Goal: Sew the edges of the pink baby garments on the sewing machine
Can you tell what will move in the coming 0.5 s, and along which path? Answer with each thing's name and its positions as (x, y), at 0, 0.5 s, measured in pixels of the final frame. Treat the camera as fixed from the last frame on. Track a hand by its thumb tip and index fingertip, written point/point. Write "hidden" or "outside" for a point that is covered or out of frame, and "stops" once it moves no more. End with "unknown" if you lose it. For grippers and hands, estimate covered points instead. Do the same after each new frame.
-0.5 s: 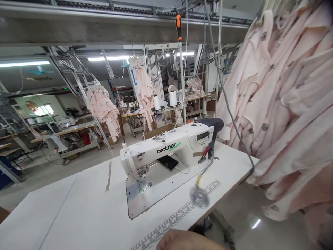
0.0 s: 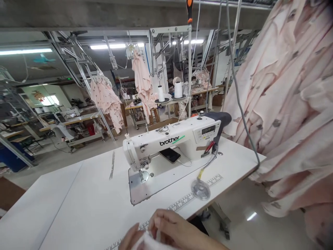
pink baby garment: (150, 244) (157, 240)
right hand: (151, 233)/(153, 236) (148, 218)/(143, 227)

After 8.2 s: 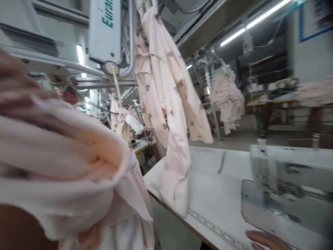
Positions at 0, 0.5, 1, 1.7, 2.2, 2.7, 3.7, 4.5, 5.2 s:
pink baby garment: hidden hidden (234, 231) (242, 238) (251, 245) outside outside outside outside

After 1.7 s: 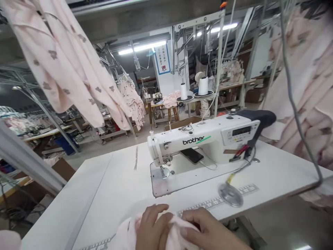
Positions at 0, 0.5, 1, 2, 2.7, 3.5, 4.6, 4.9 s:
pink baby garment: (153, 235) (159, 234) (172, 247) (164, 238) (170, 212) (170, 215) (172, 227) (171, 228)
right hand: (182, 225)/(187, 230) (182, 225)/(178, 229) (173, 222)/(176, 221) (167, 196)/(163, 202) (168, 173)/(169, 175) (170, 171)/(170, 172) (169, 169)/(169, 169) (168, 168)/(170, 169)

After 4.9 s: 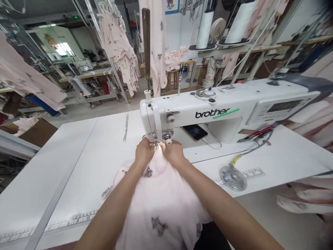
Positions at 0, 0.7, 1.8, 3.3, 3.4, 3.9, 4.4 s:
pink baby garment: (161, 201) (162, 198) (163, 203) outside outside outside outside
left hand: (151, 144)/(152, 142) (151, 144)/(153, 142) (152, 148)/(153, 148) (156, 196)/(160, 183) (156, 196)/(160, 183) (157, 195)/(162, 183) (172, 234)/(163, 189)
right hand: (163, 143)/(164, 143) (165, 141)/(166, 145) (164, 151)/(166, 151) (174, 219)/(169, 187) (174, 219)/(169, 187) (174, 211)/(170, 184) (181, 210)/(178, 182)

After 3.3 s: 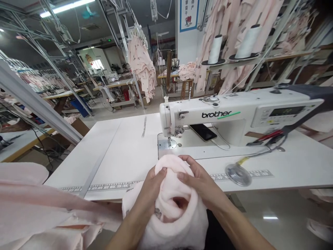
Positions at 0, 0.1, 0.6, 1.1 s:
left hand: (169, 165)/(172, 162) (169, 165)/(171, 162) (169, 165)/(173, 163) (178, 181)/(174, 164)
right hand: (180, 174)/(178, 161) (180, 174)/(178, 161) (180, 171)/(179, 160) (185, 168)/(185, 159)

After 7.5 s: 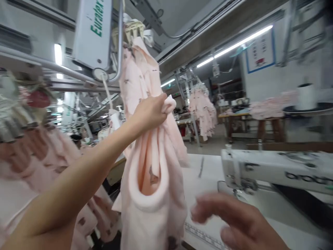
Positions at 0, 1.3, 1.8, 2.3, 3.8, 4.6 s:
pink baby garment: (153, 191) outside outside outside outside outside
left hand: (166, 112)/(165, 108) (233, 223)/(233, 221) (230, 237)/(238, 238) (218, 219)/(222, 214) (232, 194)/(235, 197) (231, 192)/(233, 194)
right hand: (210, 228)/(195, 210) (245, 228)/(239, 224) (237, 231)/(240, 239) (235, 225)/(232, 232) (249, 201)/(249, 202) (251, 200)/(250, 203)

